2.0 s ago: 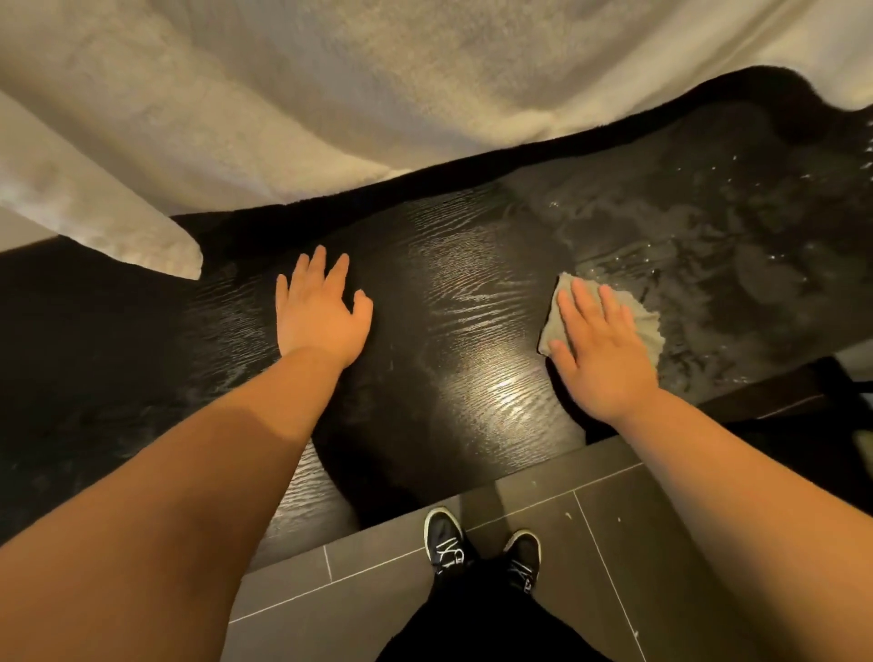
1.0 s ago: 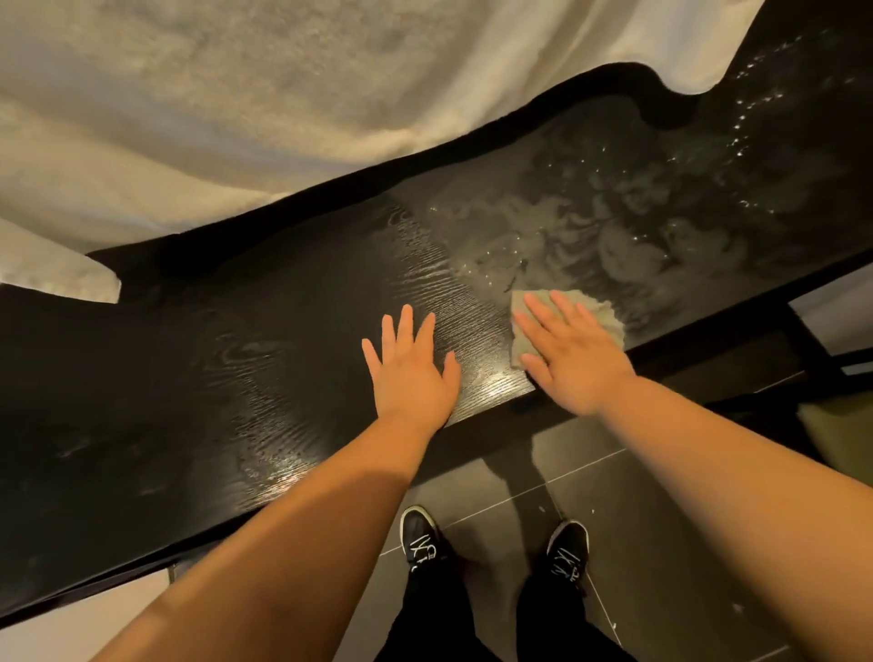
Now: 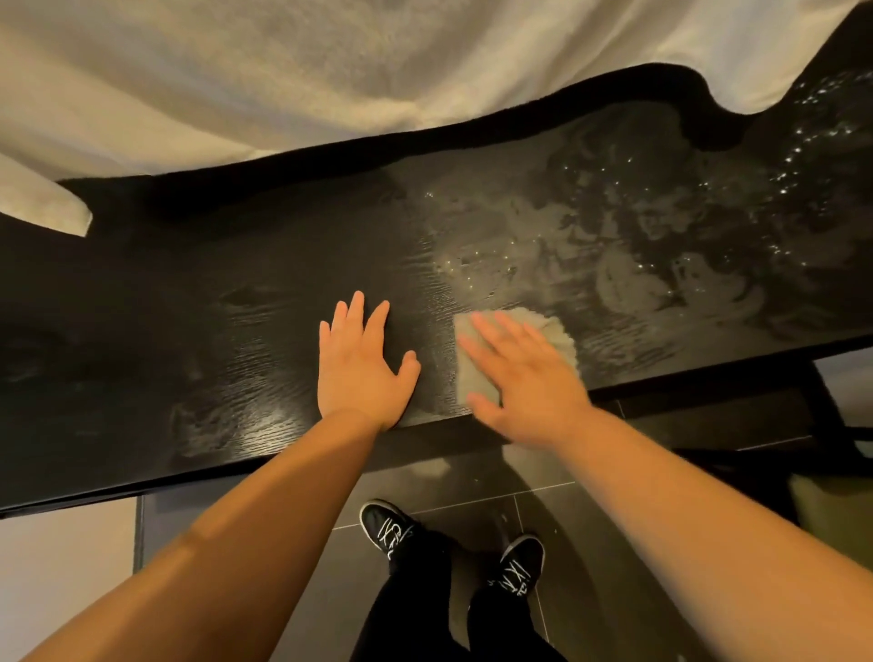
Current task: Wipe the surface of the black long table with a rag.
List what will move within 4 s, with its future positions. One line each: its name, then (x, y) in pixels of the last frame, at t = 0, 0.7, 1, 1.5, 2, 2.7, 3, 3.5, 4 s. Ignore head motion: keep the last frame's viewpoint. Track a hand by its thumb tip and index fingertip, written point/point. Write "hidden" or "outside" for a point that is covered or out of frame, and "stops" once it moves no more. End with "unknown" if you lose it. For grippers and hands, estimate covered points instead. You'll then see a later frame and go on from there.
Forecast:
pale green cleaning rag: (514, 355) (554, 316) (495, 349) (491, 351) (487, 351) (485, 314) (474, 310) (507, 290) (527, 272)
left hand: (410, 350)/(380, 302) (409, 347)/(381, 300) (396, 335)/(356, 293) stops
right hand: (473, 396)/(468, 332) (513, 342)/(516, 290) (452, 389)/(447, 327) (455, 389)/(445, 333) (450, 390)/(437, 334) (455, 351)/(439, 303) (434, 344)/(428, 290) (462, 312)/(467, 263) (481, 288)/(495, 243)

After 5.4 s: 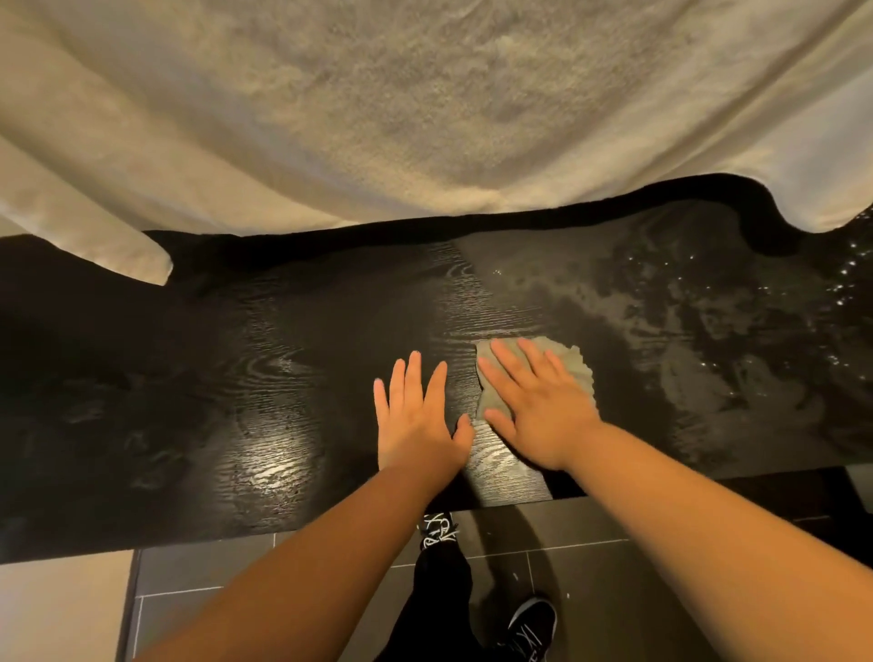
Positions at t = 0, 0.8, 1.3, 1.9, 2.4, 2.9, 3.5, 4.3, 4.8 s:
pale green cleaning rag: (535, 382) (518, 290) (517, 277) (506, 273) (487, 258) (497, 254) (517, 247) (534, 309) (565, 306)
left hand: (465, 410)/(438, 357) (427, 309)/(412, 272) (424, 306)/(410, 266) (423, 306)/(410, 264) (422, 306)/(411, 263) (422, 304)/(409, 263) (422, 302)/(410, 261) (424, 304)/(409, 264) (503, 280)/(493, 241)
right hand: (491, 408)/(488, 357) (471, 300)/(487, 259) (472, 285)/(484, 248) (462, 280)/(477, 248) (446, 264)/(458, 238) (454, 262)/(469, 241) (474, 240)/(495, 233) (489, 329)/(496, 289) (520, 316)/(534, 280)

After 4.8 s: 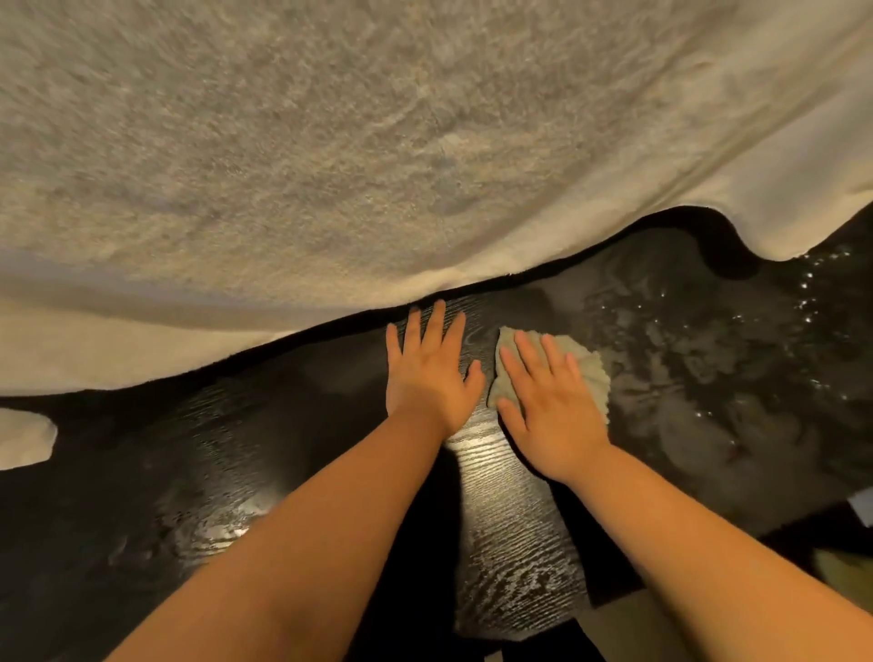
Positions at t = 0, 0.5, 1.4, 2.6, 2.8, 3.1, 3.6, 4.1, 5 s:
pale green cleaning rag: (550, 378) (557, 335) (597, 300) (638, 340) (614, 419) (646, 368) (679, 408) (722, 435) (770, 490)
left hand: (476, 358)/(455, 311) (477, 359)/(457, 309) (476, 361)/(456, 314) (471, 360)/(455, 317) (473, 360)/(455, 317) (471, 359)/(456, 316) (523, 411)/(514, 358) (572, 447)/(564, 390) (654, 482)/(626, 416)
right hand: (503, 398)/(509, 349) (511, 353)/(520, 307) (552, 303)/(558, 273) (587, 343)/(602, 304) (560, 439)/(565, 386) (592, 371)/(609, 328) (624, 408)/(641, 364) (665, 434)/(681, 384) (727, 505)/(712, 450)

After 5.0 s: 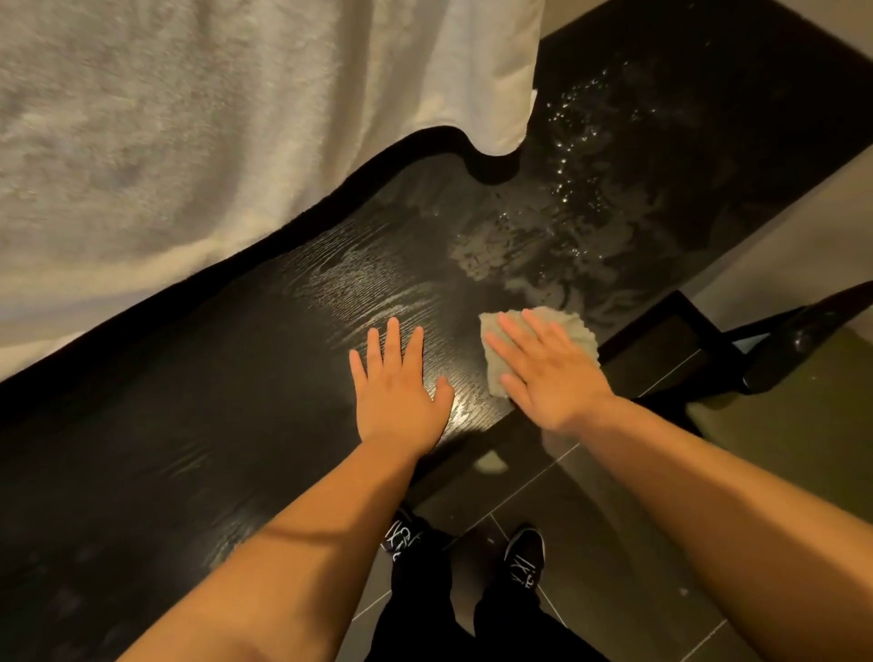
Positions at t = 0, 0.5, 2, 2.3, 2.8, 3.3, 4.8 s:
pale green cleaning rag: (539, 352) (549, 349) (521, 323) (529, 289) (526, 283) (518, 275) (518, 224)
left hand: (441, 375)/(413, 327) (442, 373)/(414, 327) (441, 370)/(410, 323) (440, 370)/(410, 324) (439, 370)/(410, 324) (440, 370)/(411, 323) (412, 283)/(385, 246)
right hand: (504, 376)/(494, 335) (517, 375)/(503, 335) (488, 353)/(470, 311) (489, 304)/(489, 260) (488, 297)/(491, 252) (476, 292)/(484, 249) (480, 245)/(488, 207)

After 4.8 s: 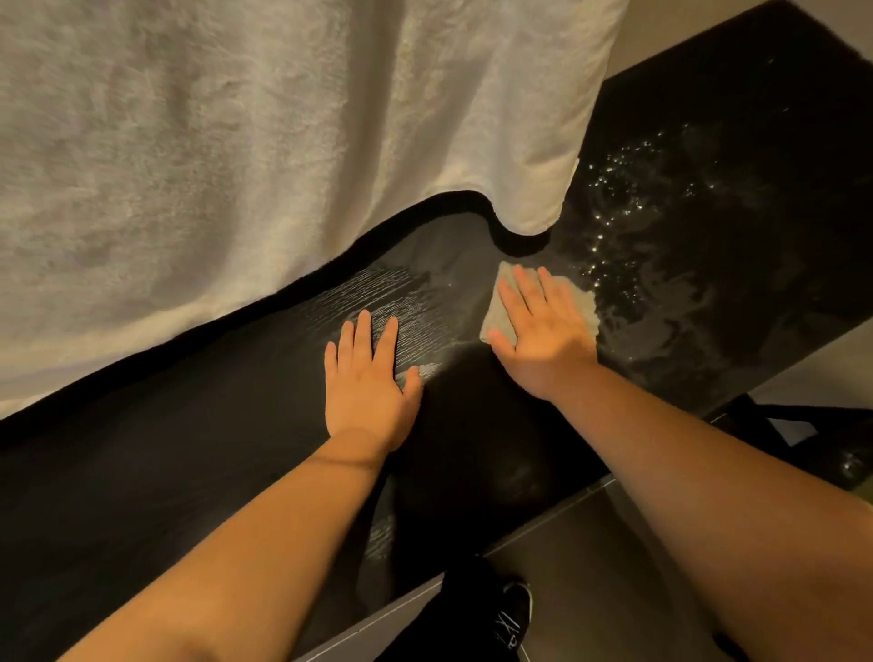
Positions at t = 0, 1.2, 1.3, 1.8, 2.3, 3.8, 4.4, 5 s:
pale green cleaning rag: (540, 308) (500, 313) (492, 331) (475, 326) (469, 314) (441, 285) (466, 272) (506, 256)
left hand: (414, 364)/(389, 317) (424, 356)/(386, 319) (426, 356)/(388, 318) (424, 356)/(385, 320) (415, 353)/(366, 327) stops
right hand: (494, 328)/(509, 282) (469, 351)/(457, 302) (464, 373)/(441, 324) (456, 372)/(431, 328) (451, 359)/(422, 320) (423, 321)/(391, 293) (449, 311)/(425, 274) (480, 280)/(470, 237)

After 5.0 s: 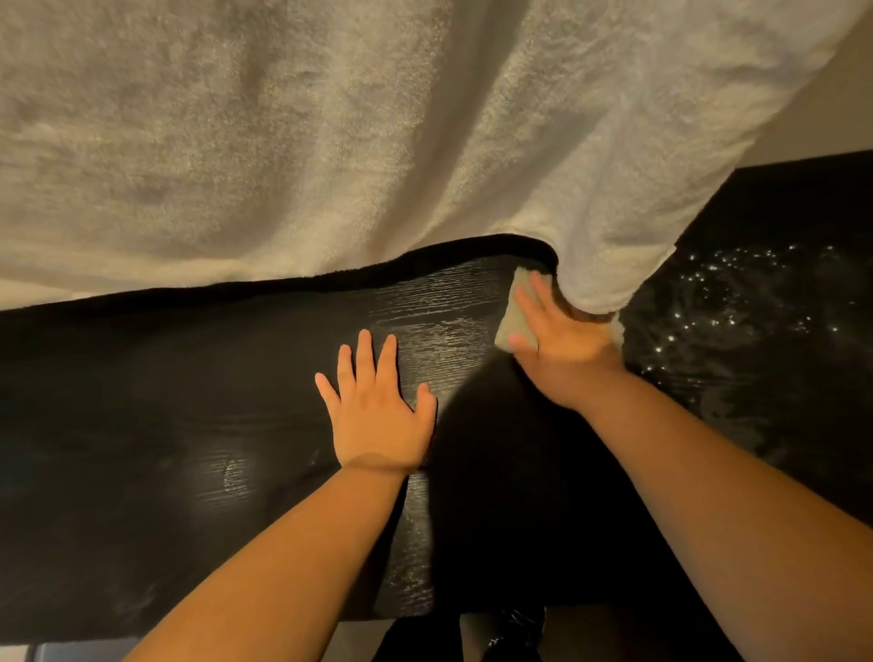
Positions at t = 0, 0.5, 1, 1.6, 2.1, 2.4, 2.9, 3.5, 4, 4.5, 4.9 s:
pale green cleaning rag: (557, 321) (568, 380) (587, 464) (668, 515) (698, 527) (693, 534) (757, 532) (698, 517) (692, 503) (715, 480) (752, 437)
left hand: (421, 382)/(387, 337) (422, 383)/(387, 339) (418, 383)/(393, 342) (535, 498)/(518, 431) (535, 495)/(520, 430) (530, 490)/(518, 428) (584, 469)/(564, 410) (587, 473)/(561, 411) (586, 472)/(563, 408) (590, 472)/(563, 409) (587, 470)/(550, 404)
right hand: (518, 335)/(527, 286) (526, 407)/(524, 348) (543, 498)/(538, 427) (621, 549)/(613, 476) (644, 546)/(652, 480) (634, 541)/(655, 484) (682, 529)/(710, 464) (645, 551)/(633, 471) (642, 523)/(629, 452) (669, 490)/(655, 424) (705, 447)/(700, 384)

